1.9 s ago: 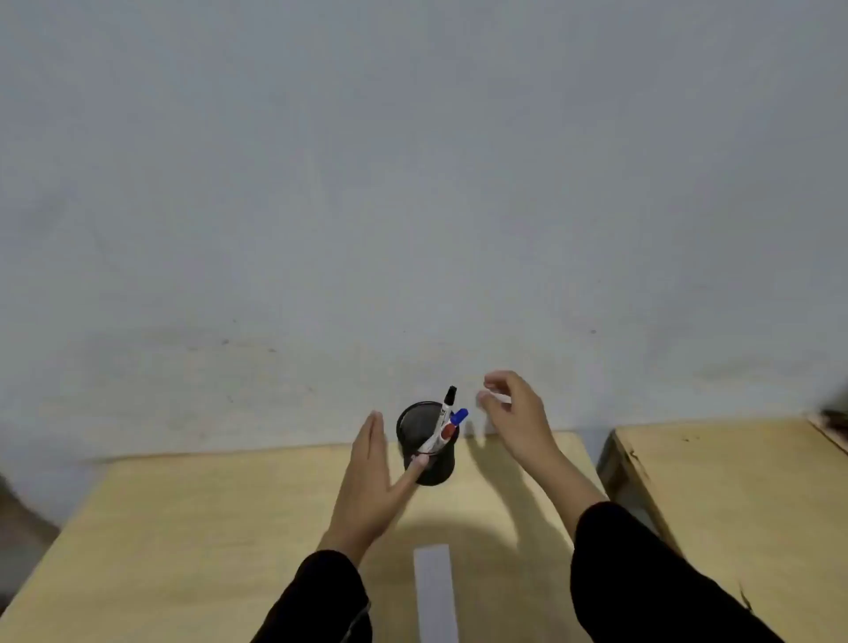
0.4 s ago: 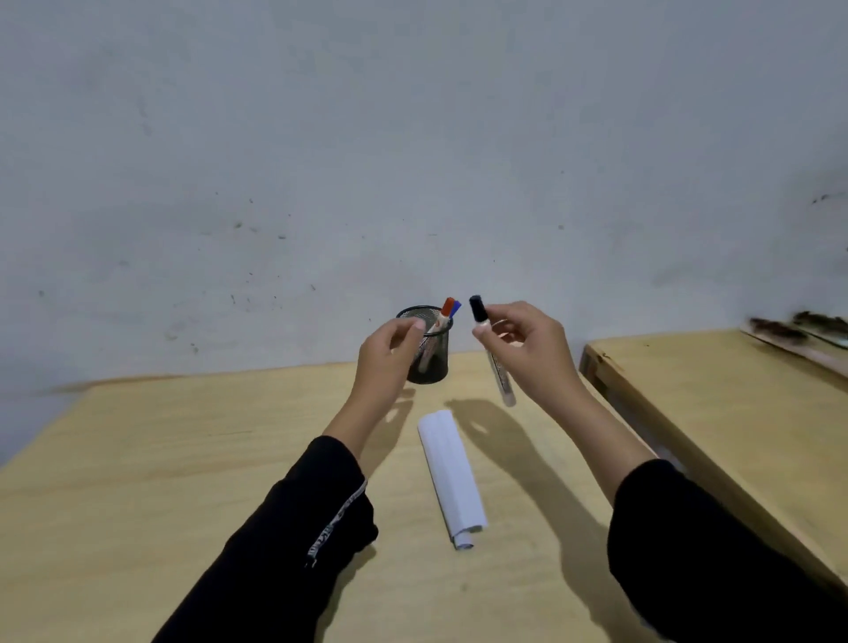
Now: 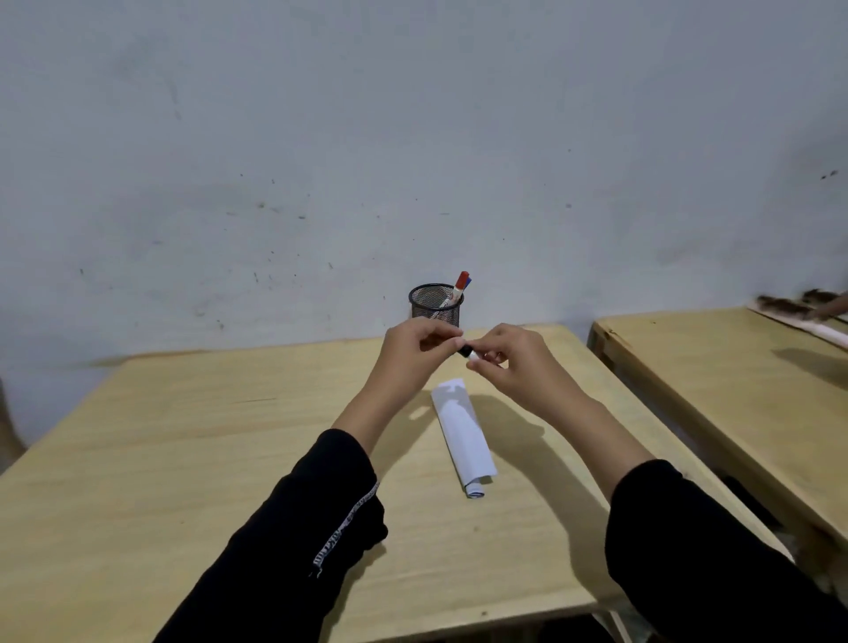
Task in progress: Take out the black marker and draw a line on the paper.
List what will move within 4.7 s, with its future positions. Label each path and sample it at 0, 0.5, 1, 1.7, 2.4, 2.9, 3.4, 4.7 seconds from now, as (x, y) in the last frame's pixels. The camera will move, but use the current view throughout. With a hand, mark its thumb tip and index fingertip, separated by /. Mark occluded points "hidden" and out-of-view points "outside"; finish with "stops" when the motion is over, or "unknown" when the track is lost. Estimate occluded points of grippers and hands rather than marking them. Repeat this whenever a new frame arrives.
white marker with black tip: (482, 361) (483, 361) (520, 347) (507, 345) (529, 361) (535, 360) (504, 348) (476, 354)
black marker cap: (465, 350) (436, 351) (457, 352) (441, 353) (390, 392) (392, 395) stops
left hand: (461, 340)/(463, 333) (430, 346)/(433, 343) (447, 348)/(451, 346) (432, 352)/(441, 355) (394, 399)/(398, 398) (424, 392)/(423, 373) (458, 425)/(458, 409) (459, 427)/(458, 406)
right hand: (469, 357)/(458, 344) (481, 371)/(478, 359) (484, 342)/(483, 340) (460, 355)/(458, 342) (487, 367)/(485, 358) (494, 365)/(491, 360) (468, 357)/(468, 357) (449, 368)/(450, 373)

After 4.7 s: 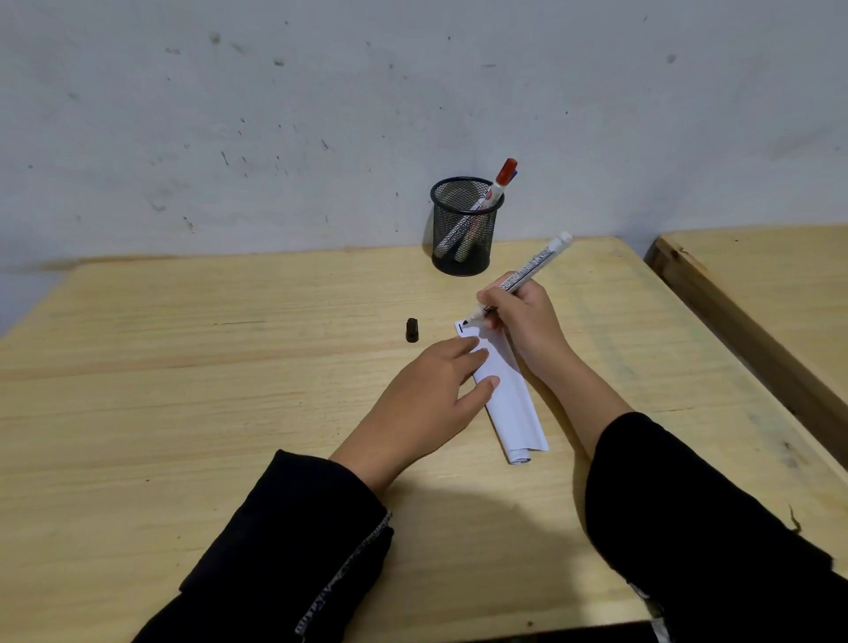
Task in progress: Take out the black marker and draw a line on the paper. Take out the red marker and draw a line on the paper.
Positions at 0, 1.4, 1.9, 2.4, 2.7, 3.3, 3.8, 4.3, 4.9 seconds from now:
white marker with black tip: (522, 277) (622, 274) (614, 288) (551, 196) (519, 209) (602, 121) (505, 170) (481, 197) (480, 207)
black marker cap: (412, 330) (512, 294) (523, 303) (469, 189) (482, 128) (690, 62) (557, 113) (517, 150) (515, 159)
white marker with red tip: (478, 223) (478, 223) (478, 223) (478, 223) (478, 223) (478, 223) (478, 223) (478, 223) (478, 198)
left hand: (495, 372)/(492, 342) (511, 297)/(515, 280) (521, 306)/(523, 293) (460, 198)/(463, 182) (493, 134)/(491, 114) (477, 223)/(437, 195) (490, 237)/(456, 201) stops
right hand: (482, 293)/(484, 299) (558, 273)/(561, 274) (543, 287)/(549, 288) (589, 196)/(596, 184) (531, 253)/(530, 227) (580, 122)/(603, 111) (516, 143)/(515, 143) (497, 162)/(497, 159) (501, 168)/(514, 169)

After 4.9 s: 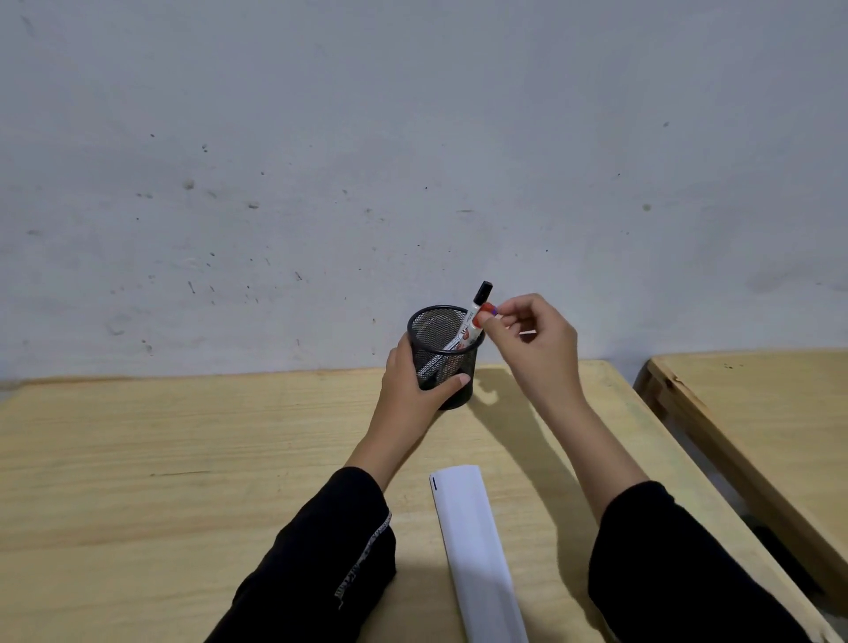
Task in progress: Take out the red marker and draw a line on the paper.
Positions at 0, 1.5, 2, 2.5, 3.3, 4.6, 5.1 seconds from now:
white marker with red tip: (453, 350) outside outside outside (613, 567) (521, 484) (498, 480)
red marker cap: (484, 314) (499, 535) (425, 580) (477, 553) (370, 468) (395, 470) (395, 470)
left hand: (466, 374)/(434, 331) (481, 434)/(485, 415) (422, 474)/(427, 468) (456, 479)/(472, 483) (384, 467)/(381, 464) (475, 558)/(469, 523) (474, 555)/(470, 510)
right hand: (480, 311)/(494, 312) (470, 442)/(465, 439) (561, 492)/(566, 465) (508, 482)/(504, 470) (511, 446)/(507, 437) (471, 440)/(470, 447) (458, 441)/(455, 449)

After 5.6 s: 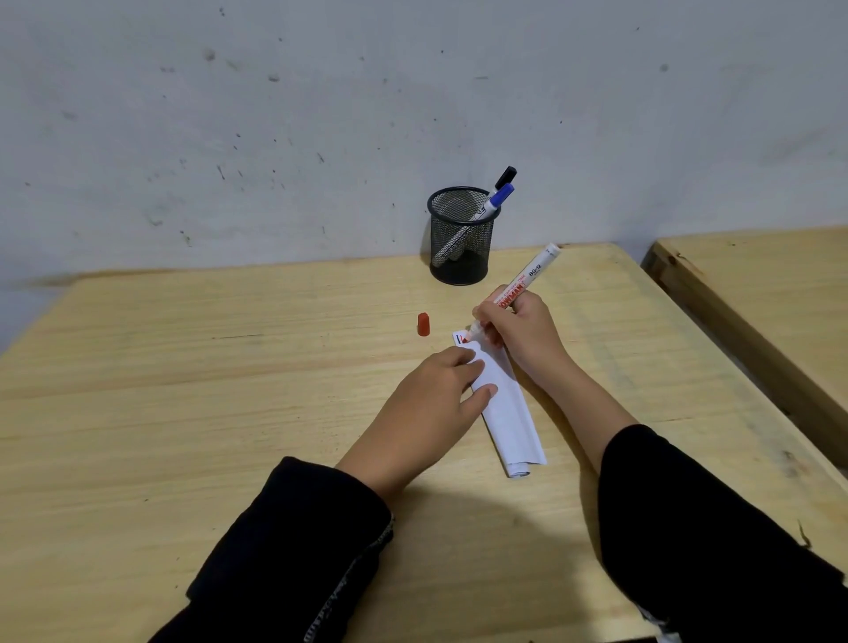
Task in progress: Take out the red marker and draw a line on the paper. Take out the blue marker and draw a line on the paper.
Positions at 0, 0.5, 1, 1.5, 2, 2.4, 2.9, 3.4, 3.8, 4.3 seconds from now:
white marker with red tip: (514, 290) (541, 287) (585, 271) (605, 275) (616, 284) (574, 250) (504, 238) (556, 179) (535, 159) (486, 199)
red marker cap: (423, 323) (423, 323) (419, 318) (489, 296) (518, 302) (480, 242) (477, 166) (627, 129) (598, 125) (526, 155)
left hand: (492, 376)/(488, 357) (492, 376)/(486, 355) (428, 324)/(426, 332) (485, 302)/(493, 292) (518, 306)/(525, 297) (475, 240)/(487, 232) (484, 135)/(485, 124) (449, 222)/(431, 210) (483, 252)/(458, 218) (479, 247)/(450, 217)
right hand: (478, 304)/(477, 314) (499, 289)/(496, 292) (539, 272)/(535, 274) (550, 272)/(545, 282) (548, 282)/(551, 294) (569, 243)/(560, 235) (509, 254)/(505, 230) (541, 174)/(555, 158) (540, 141)/(541, 139) (506, 158)/(501, 156)

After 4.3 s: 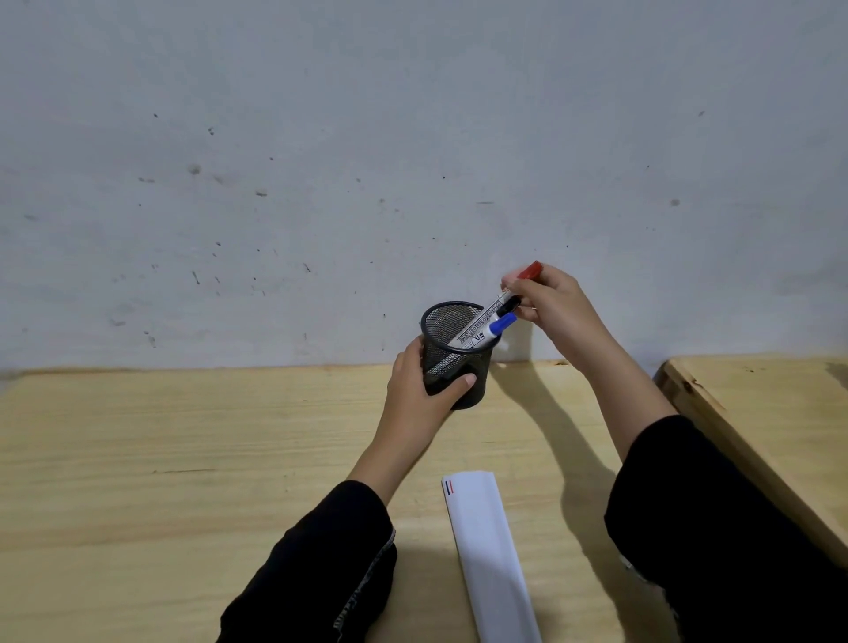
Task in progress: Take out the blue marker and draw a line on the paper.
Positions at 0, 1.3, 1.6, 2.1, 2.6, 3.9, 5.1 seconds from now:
white marker with red tip: (486, 316) (463, 344) stops
red marker cap: (530, 273) (503, 303) stops
white marker with blue tip: (461, 353) (461, 352) (462, 352) (529, 337) (549, 511) (648, 464) (573, 442)
blue marker cap: (502, 323) (500, 323) (502, 323) (589, 293) (548, 435) (488, 474) (391, 512)
left hand: (476, 376)/(446, 335) (464, 379)/(436, 337) (464, 379)/(437, 336) (438, 370)/(440, 362) (567, 463)/(567, 426) (461, 465)/(478, 465) (489, 573)/(469, 580)
right hand: (510, 281)/(504, 280) (470, 322)/(492, 329) (468, 327)/(484, 337) (550, 308)/(560, 294) (525, 460)/(519, 436) (565, 445)/(558, 444) (522, 428)/(523, 432)

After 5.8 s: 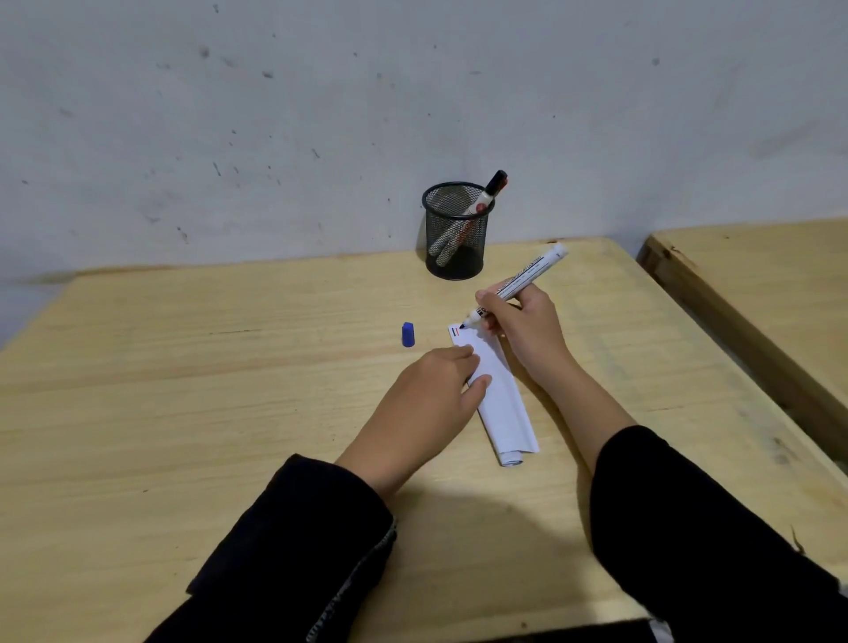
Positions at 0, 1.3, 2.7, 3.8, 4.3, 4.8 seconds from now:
white marker with blue tip: (517, 284) (571, 269) (567, 284) (536, 209) (542, 139) (491, 180)
blue marker cap: (408, 334) hidden (492, 312) (564, 116) (607, 87) (520, 129)
left hand: (487, 366)/(474, 373) (446, 324)/(436, 297) (486, 305)/(487, 302) (499, 173)/(464, 135) (487, 238)/(453, 197) (482, 235)/(448, 202)
right hand: (480, 286)/(482, 290) (528, 262)/(528, 266) (510, 283)/(503, 284) (524, 225)/(529, 194) (544, 124)/(550, 118) (499, 152)/(498, 146)

